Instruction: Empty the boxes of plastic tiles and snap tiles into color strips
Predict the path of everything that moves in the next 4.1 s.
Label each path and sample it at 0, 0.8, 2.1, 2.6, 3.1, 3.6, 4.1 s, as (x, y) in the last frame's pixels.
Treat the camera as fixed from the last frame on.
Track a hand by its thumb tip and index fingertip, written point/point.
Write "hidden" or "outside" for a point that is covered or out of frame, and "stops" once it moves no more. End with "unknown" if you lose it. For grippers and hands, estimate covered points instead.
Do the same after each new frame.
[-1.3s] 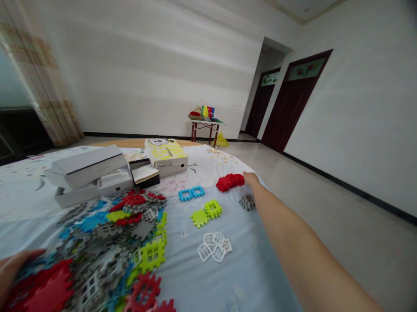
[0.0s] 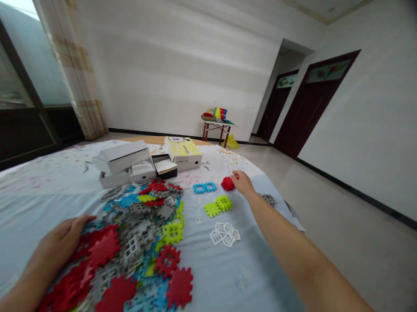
lime green window tile: (173, 232) (177, 232) (210, 207) stops
strip of grey tiles: (268, 200) (268, 200) (268, 200) (262, 200) (249, 199) stops
right hand: (232, 176)/(232, 173) (179, 248)/(177, 226) (208, 215)/(208, 205) (273, 193)/(274, 193) (258, 197)/(258, 197) (254, 193)/(254, 189) (182, 240)/(177, 233)

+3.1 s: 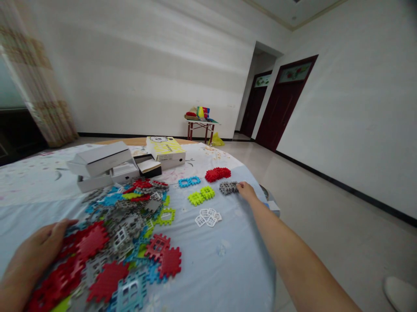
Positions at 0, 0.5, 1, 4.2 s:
right hand: (238, 185)/(238, 186) (233, 181)/(233, 179) (168, 227)/(164, 222) (185, 209)/(183, 203)

